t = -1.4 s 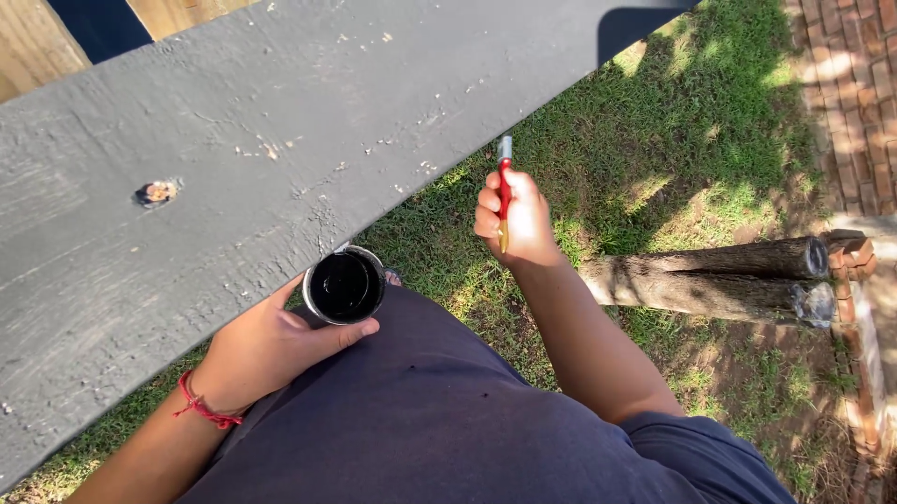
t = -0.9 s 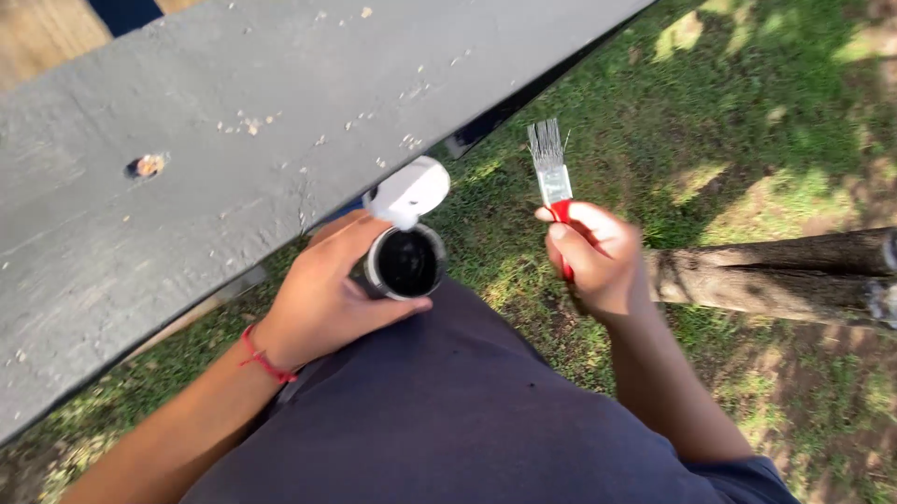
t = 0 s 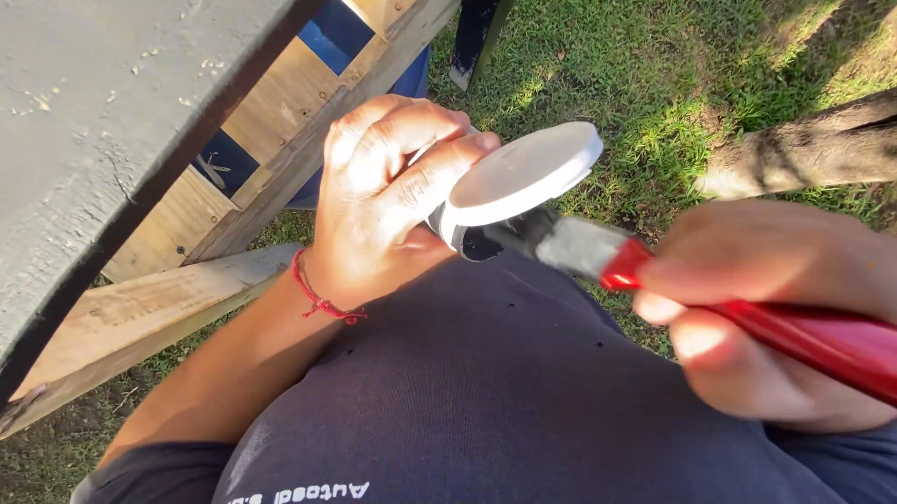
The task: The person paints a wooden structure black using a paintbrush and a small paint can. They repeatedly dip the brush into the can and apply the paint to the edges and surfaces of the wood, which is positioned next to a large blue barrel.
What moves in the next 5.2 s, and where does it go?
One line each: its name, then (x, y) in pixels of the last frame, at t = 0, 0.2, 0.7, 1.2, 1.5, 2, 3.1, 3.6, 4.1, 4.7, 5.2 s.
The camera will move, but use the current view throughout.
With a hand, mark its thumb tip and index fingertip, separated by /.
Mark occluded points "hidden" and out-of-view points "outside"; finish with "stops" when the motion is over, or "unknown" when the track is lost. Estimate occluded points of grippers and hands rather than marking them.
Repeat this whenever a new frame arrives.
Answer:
small paint can with white flip lid: (462, 217) (458, 228) (448, 234) (432, 186) (375, 212) (361, 242) (363, 248) (344, 256) (338, 248) (347, 248) (346, 249)
red-handled paintbrush: (666, 280) (641, 232) (633, 198) (664, 152) (543, 118) (497, 56) (501, 46) (479, 42) (480, 68) (493, 41) (510, 36)
left hand: (498, 183)/(485, 138) (492, 184)/(483, 148) (468, 189)/(461, 158) (472, 225)/(418, 133) (414, 243)/(358, 176) (391, 273)/(343, 207) (395, 279)/(356, 207) (377, 290)/(338, 217) (367, 283)/(336, 212) (380, 283)/(346, 209) (380, 281)/(344, 209)
right hand: (698, 343)/(645, 272) (574, 239)/(563, 224) (590, 205)/(569, 202) (721, 151)/(659, 164) (532, 130)/(530, 110) (497, 63)/(493, 53) (498, 46)/(494, 36) (470, 60)/(459, 42) (465, 75)/(462, 65) (486, 51)/(478, 44) (509, 46)/(494, 45)

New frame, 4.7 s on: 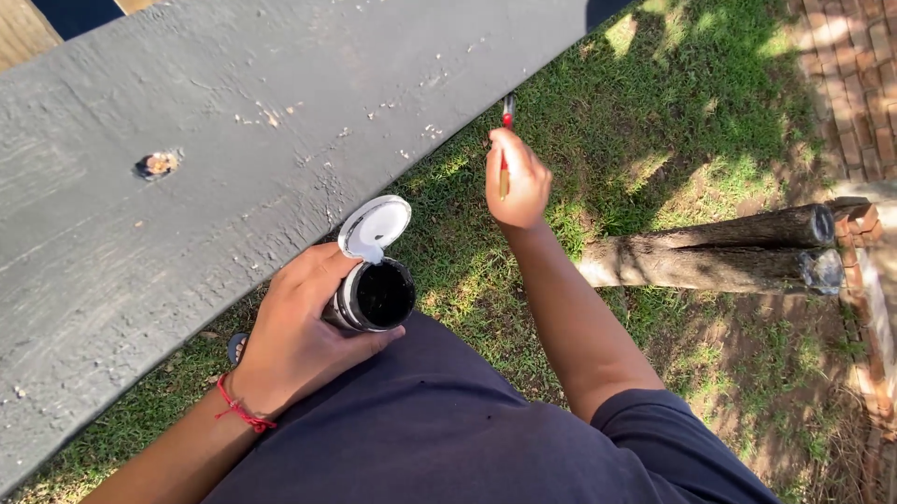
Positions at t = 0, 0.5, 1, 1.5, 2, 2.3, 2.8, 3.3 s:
small paint can with white flip lid: (374, 295) (372, 296) (375, 290) (375, 289) (388, 286) (383, 281) (401, 277) (410, 267)
red-handled paintbrush: (506, 137) (520, 138) (506, 152) (539, 119) (554, 109) (492, 184) (459, 195) (470, 179)
left hand: (401, 334)/(381, 256) (400, 332)/(378, 256) (407, 330)/(384, 256) (403, 324)/(382, 251) (415, 325)/(391, 247) (413, 317)/(388, 251) (425, 317)/(395, 243) (435, 305)/(406, 235)
right hand: (498, 143)/(493, 136) (517, 145)/(505, 140) (499, 154)/(490, 152) (530, 119)/(521, 110) (542, 115)/(536, 107) (493, 214)/(473, 188) (456, 200)/(466, 200) (466, 180)/(466, 186)

